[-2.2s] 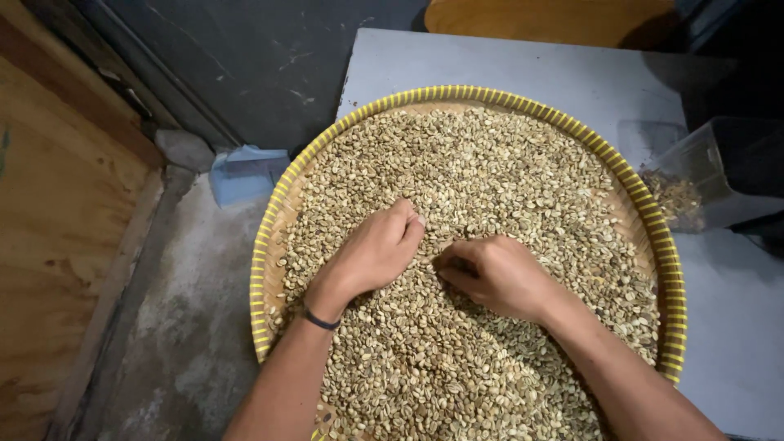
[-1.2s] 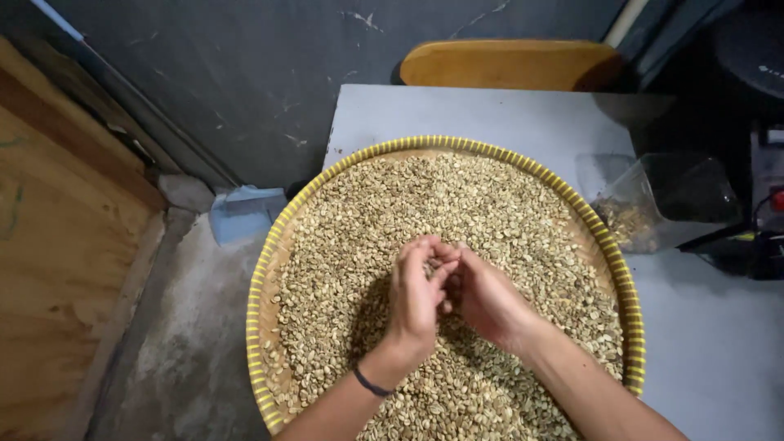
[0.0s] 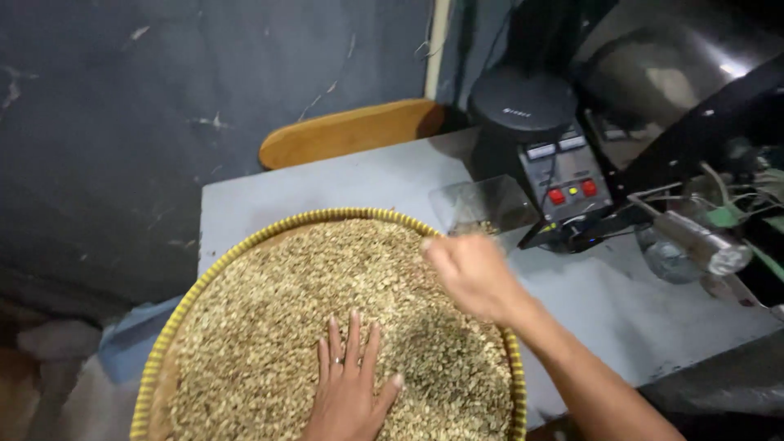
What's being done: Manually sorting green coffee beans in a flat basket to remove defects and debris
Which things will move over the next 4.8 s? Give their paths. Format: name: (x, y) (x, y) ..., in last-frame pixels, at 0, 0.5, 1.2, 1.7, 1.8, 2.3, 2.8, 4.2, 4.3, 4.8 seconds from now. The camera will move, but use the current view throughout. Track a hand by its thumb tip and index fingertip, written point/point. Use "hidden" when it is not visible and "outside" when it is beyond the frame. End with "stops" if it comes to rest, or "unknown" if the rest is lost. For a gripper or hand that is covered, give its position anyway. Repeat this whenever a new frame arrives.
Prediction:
left hand: (400, 373)/(377, 322) (405, 370)/(387, 317) (375, 368)/(379, 325) (310, 364)/(303, 315) (307, 362)/(299, 313) (320, 353)/(332, 329) (367, 346)/(366, 344) (371, 323)/(375, 319) (372, 317)/(380, 313) (375, 297)/(384, 296)
right hand: (428, 242)/(448, 280) (475, 239)/(460, 229) (393, 344)/(438, 303) (278, 380)/(284, 325) (262, 387)/(277, 325) outside/(283, 401) (438, 322)/(434, 311) (409, 307)/(405, 301) (411, 309)/(406, 304) (422, 289)/(416, 288)

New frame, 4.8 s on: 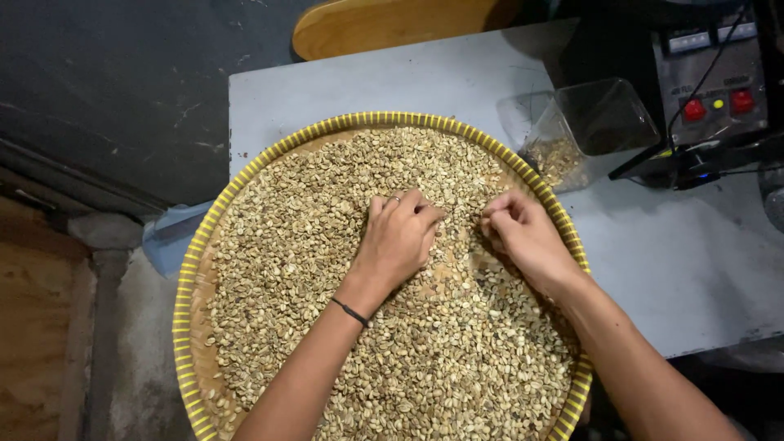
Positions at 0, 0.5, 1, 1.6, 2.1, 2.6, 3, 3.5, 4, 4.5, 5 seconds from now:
left hand: (431, 225)/(440, 224) (409, 242)/(422, 226) (416, 232)/(433, 222) (429, 230)/(431, 228) (412, 212)/(411, 220) (419, 275)/(423, 277) (415, 283)/(406, 289) (383, 223)/(397, 232) (403, 248)/(406, 253) (398, 260)/(398, 263) (377, 221)/(384, 225)
right hand: (494, 220)/(486, 218) (455, 228)/(439, 219) (456, 241)/(456, 235) (475, 233)/(460, 219) (456, 245)/(455, 238) (479, 228)/(463, 233) (459, 241)/(447, 231) (448, 240)/(438, 237) (446, 244)/(446, 237) (455, 228)/(446, 219) (443, 240)/(448, 231)

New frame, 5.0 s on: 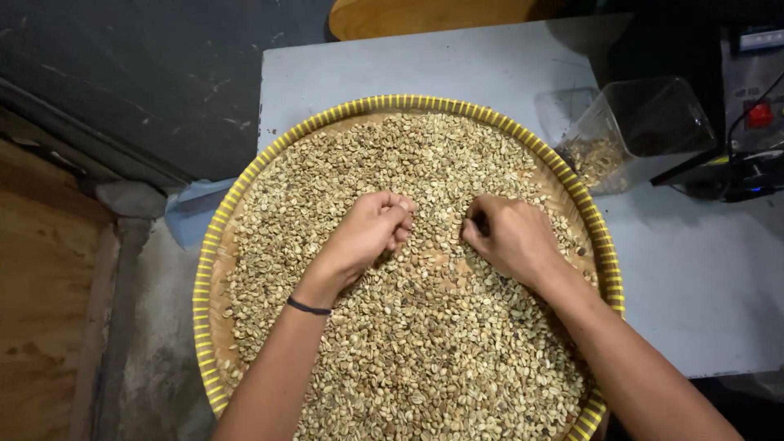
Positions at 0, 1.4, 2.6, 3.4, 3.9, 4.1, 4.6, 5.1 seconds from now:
left hand: (405, 207)/(411, 213) (401, 231)/(406, 234) (392, 292)/(394, 292) (394, 295)/(402, 292) (402, 295)/(405, 293) (404, 297)/(402, 297) (404, 279)/(399, 290) (359, 221)/(363, 234)
right hand: (469, 233)/(475, 225) (472, 230)/(475, 223) (416, 277)/(414, 274) (427, 280)/(426, 277) (433, 284)/(432, 284) (435, 292)/(432, 288) (450, 251)/(438, 262) (408, 306)/(400, 301)

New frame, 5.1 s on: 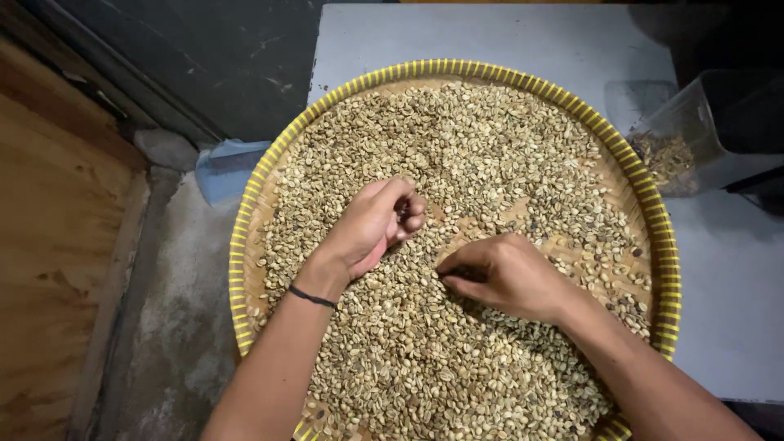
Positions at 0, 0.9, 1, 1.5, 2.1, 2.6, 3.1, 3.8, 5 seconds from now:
left hand: (413, 185)/(416, 200) (441, 305)/(451, 303) (441, 304)/(449, 302) (441, 221)/(437, 235) (439, 236)/(445, 233) (437, 251)/(438, 256) (430, 251)/(442, 246) (441, 249)/(434, 250) (521, 253)/(531, 249)
right hand: (450, 282)/(441, 276) (507, 241)/(489, 256) (505, 254)/(494, 273) (491, 299)/(484, 286) (515, 240)/(505, 243) (481, 227)/(468, 220) (465, 232)/(465, 230) (527, 220)/(514, 220) (549, 292)/(551, 286)

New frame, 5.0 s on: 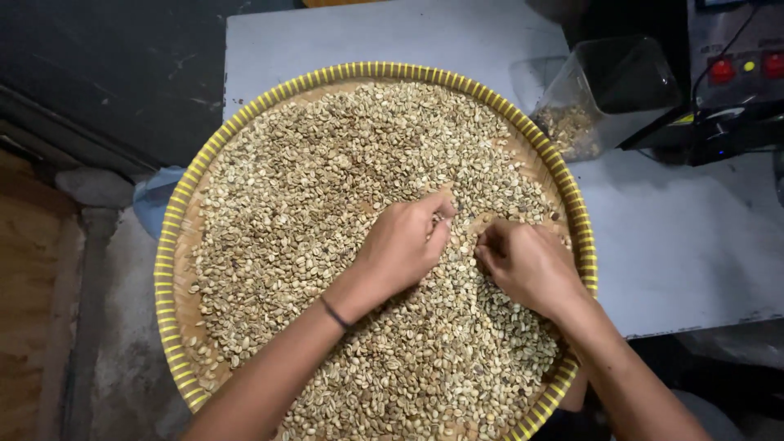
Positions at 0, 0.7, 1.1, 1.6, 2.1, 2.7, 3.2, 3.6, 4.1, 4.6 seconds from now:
left hand: (443, 231)/(453, 226) (457, 216)/(455, 221) (452, 204)/(450, 220) (450, 196)/(452, 197) (454, 207)/(452, 208) (429, 178)/(439, 190) (446, 218)/(443, 220) (423, 216)/(418, 223) (416, 219)/(421, 220) (431, 218)/(432, 218)
right hand: (480, 264)/(483, 258) (507, 201)/(489, 205) (479, 222)/(470, 212) (478, 228)/(481, 226) (514, 204)/(500, 206) (483, 238)/(477, 229) (485, 238)/(486, 240) (485, 190)/(470, 188) (461, 202)/(456, 195) (488, 187)/(490, 186)

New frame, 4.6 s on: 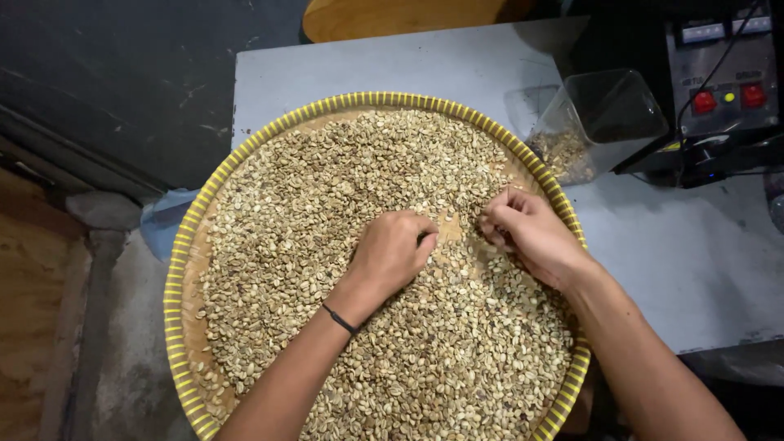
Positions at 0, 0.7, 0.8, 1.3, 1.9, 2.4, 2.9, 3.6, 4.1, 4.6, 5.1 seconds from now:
handful of dark defective coffee beans: hidden (382, 218) (378, 217) hidden hidden hidden hidden (446, 266) (429, 244) hidden hidden
left hand: (431, 245)/(433, 244) (392, 194)/(394, 205) (388, 196)/(393, 205) (415, 233)/(421, 231) (398, 208)/(402, 226) (430, 252)/(439, 260) (455, 296)/(462, 299) (428, 214)/(469, 235) (390, 211)/(443, 217) (493, 255)/(500, 196) (458, 258)/(477, 213)
right hand: (486, 216)/(487, 214) (432, 240)/(426, 241) (430, 244)/(427, 242) (459, 225)/(456, 226) (471, 222)/(463, 247) (481, 270)/(476, 258) (475, 273)/(482, 269) (458, 236)/(456, 230) (491, 210)/(467, 205) (481, 219)/(438, 214) (474, 240)/(511, 271)

